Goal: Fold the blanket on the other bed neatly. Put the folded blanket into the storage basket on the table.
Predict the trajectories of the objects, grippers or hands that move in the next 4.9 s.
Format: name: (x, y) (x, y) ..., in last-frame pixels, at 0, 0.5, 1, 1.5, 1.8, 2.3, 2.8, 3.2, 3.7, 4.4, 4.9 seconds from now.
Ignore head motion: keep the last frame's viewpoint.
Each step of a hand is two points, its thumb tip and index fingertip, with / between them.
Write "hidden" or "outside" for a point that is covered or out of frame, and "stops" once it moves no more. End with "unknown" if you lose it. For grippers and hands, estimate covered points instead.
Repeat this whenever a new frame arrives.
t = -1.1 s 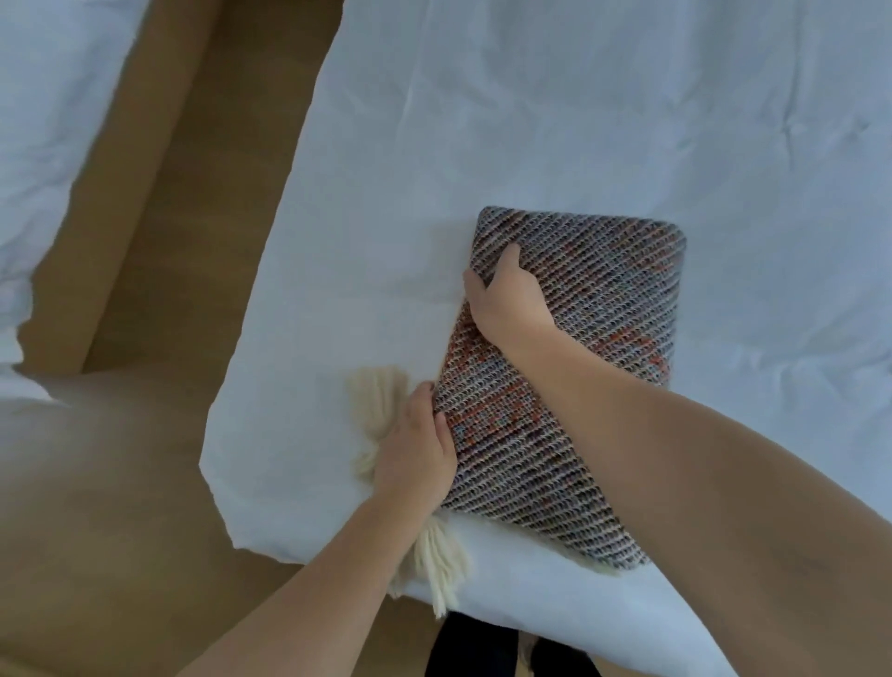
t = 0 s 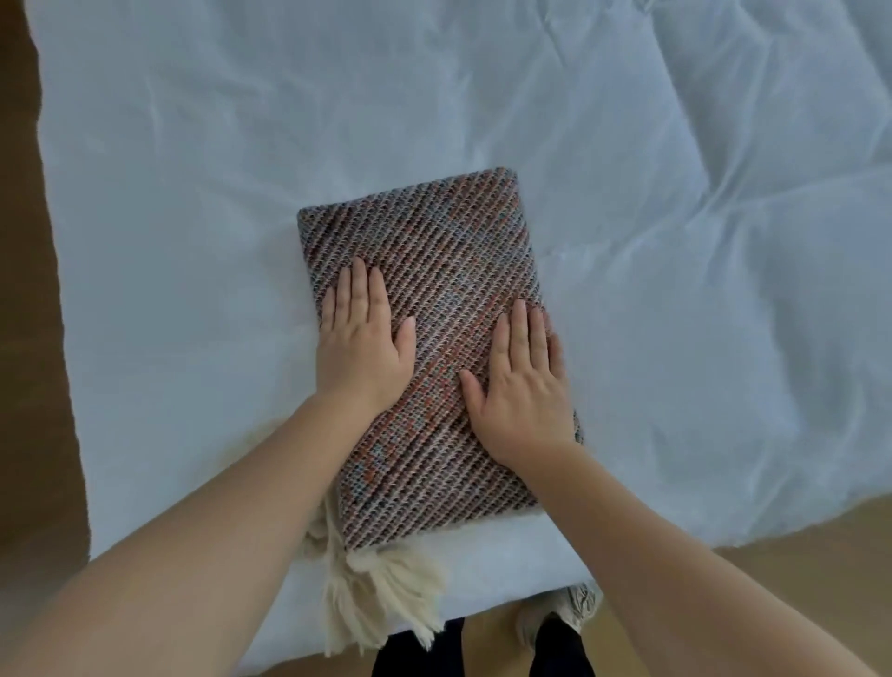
left hand: (407, 315)/(368, 265) (380, 313)/(319, 278) (371, 359)/(359, 340) unknown
right hand: (465, 362)/(509, 312) (518, 397)/(552, 337) (499, 314)/(513, 312) unknown

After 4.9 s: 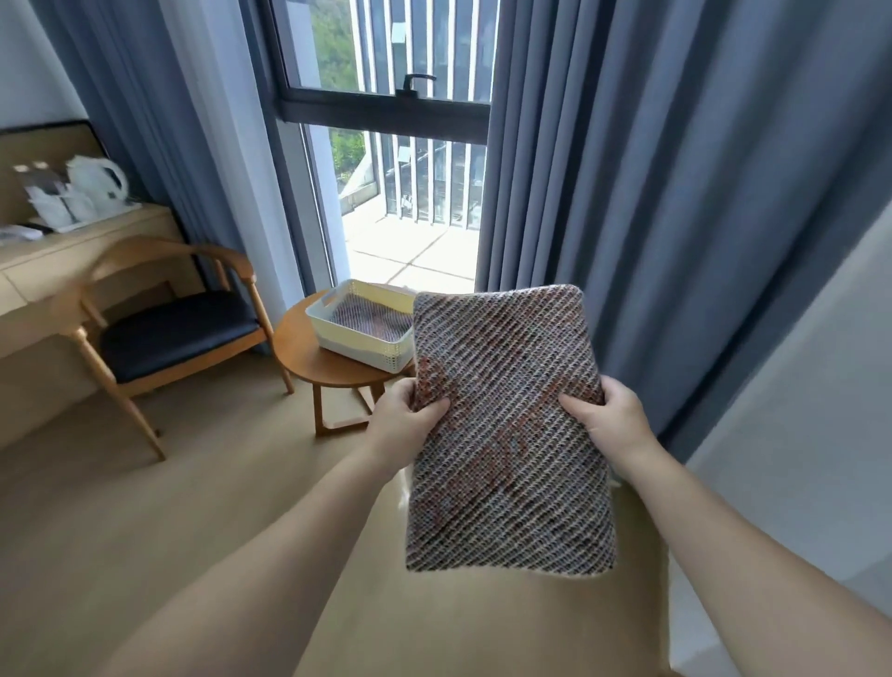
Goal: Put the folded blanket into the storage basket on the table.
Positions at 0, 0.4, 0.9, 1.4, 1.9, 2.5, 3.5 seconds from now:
folded woven blanket with tassels: (507, 426) (470, 337) (459, 248) (406, 216) (378, 271) (372, 305) (366, 305)
left hand: (448, 396)/(443, 386) (427, 318)/(420, 314) (423, 244)/(413, 243) (376, 217)/(370, 220) (353, 281)/(348, 286) (345, 314)/(328, 308) (387, 316)/(366, 312)
right hand: (557, 391)/(563, 378) (502, 314)/(505, 305) (476, 230)/(476, 226) (420, 204)/(422, 200) (384, 257)/(385, 254) (372, 294)/(366, 283) (394, 305)/(392, 298)

